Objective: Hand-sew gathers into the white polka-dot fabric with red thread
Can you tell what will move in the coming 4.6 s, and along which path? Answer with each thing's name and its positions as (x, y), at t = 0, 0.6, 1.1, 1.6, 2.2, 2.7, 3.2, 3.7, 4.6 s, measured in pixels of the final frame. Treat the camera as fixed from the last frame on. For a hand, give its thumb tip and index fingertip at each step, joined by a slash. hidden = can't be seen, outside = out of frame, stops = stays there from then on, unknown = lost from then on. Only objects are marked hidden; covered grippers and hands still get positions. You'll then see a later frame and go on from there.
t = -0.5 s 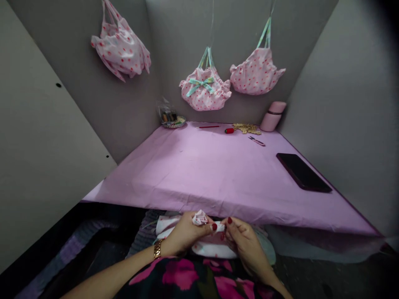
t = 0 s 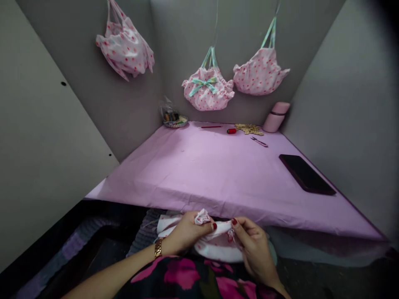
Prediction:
left hand: (218, 225)/(214, 229) (210, 217)/(203, 223) (211, 217)/(205, 224) (215, 221)/(209, 228) (216, 225)/(210, 232) (214, 222)/(214, 226) (213, 222)/(214, 225) (214, 222)/(213, 226) (214, 224)/(210, 228)
right hand: (232, 222)/(231, 228) (245, 216)/(248, 220) (227, 232)/(225, 230) (223, 226)/(220, 232) (228, 224)/(225, 222) (228, 230)/(217, 227) (225, 232)/(215, 225) (223, 230)/(216, 221) (222, 231)/(216, 233)

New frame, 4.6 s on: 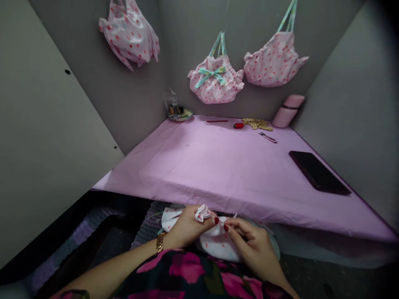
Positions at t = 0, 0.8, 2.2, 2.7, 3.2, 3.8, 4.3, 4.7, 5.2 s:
needle with red thread: (224, 222) (224, 223) (218, 219) (221, 219) (224, 219) (265, 204) (260, 203) (256, 202) (251, 200)

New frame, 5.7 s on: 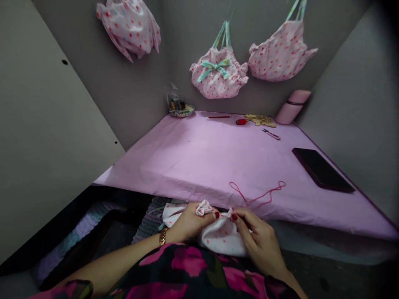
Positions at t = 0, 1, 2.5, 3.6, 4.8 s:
left hand: (221, 214)/(218, 218) (221, 215)/(218, 219) (220, 216)/(217, 218) (223, 224)/(215, 222) (224, 222)/(215, 223)
right hand: (236, 218)/(229, 219) (227, 222)/(219, 213) (228, 223)/(220, 221) (226, 224)/(218, 224) (221, 219)/(218, 222)

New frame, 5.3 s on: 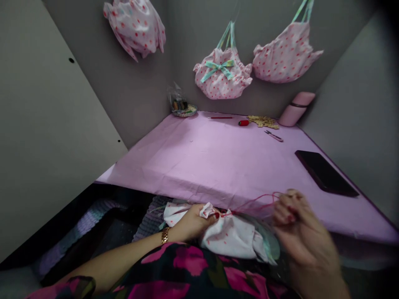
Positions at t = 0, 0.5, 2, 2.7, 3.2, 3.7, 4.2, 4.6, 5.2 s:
needle with red thread: (257, 200) (243, 221) (238, 230) (266, 218) (254, 223) (243, 228) (231, 231) (229, 231) (225, 228)
right hand: (293, 196)/(292, 201) (280, 199)/(275, 194) (247, 206)/(243, 206) (315, 207)/(312, 223) unknown

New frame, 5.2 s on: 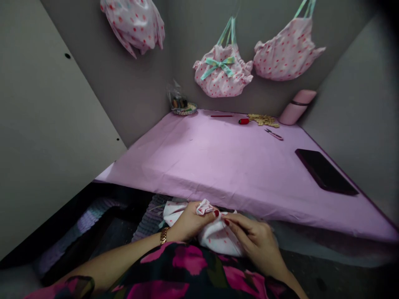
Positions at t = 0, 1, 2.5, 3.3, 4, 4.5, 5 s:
needle with red thread: (224, 226) (224, 226) (224, 227) (225, 228) (220, 218) (239, 229) (244, 227)
left hand: (220, 213)/(217, 215) (221, 215)/(219, 217) (222, 217)/(215, 219) (224, 223)/(217, 223) (223, 220)/(217, 221) stops
right hand: (230, 222)/(221, 219) (228, 221)/(222, 211) (228, 222)/(222, 225) (226, 225)/(223, 228) (222, 218)/(219, 219) (283, 192)/(286, 196) (265, 196)/(262, 191)

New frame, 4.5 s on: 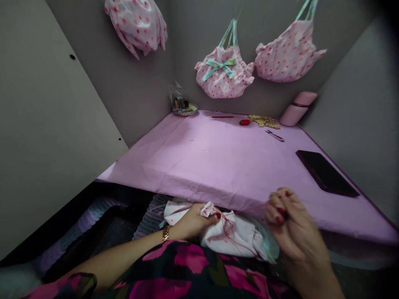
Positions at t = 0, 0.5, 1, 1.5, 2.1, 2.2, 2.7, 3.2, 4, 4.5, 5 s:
needle with red thread: (240, 229) (244, 228) (234, 214) (257, 208) (260, 196) (259, 196) (263, 203) stops
right hand: (284, 193)/(287, 197) (265, 197)/(263, 192) (244, 203)/(245, 208) (277, 193)/(277, 184) (254, 199)/(253, 202) (253, 199)/(252, 202) (231, 222)/(232, 232) (239, 215)/(236, 219) (231, 223)/(221, 218) (229, 222)/(223, 211) (229, 223)/(223, 221)

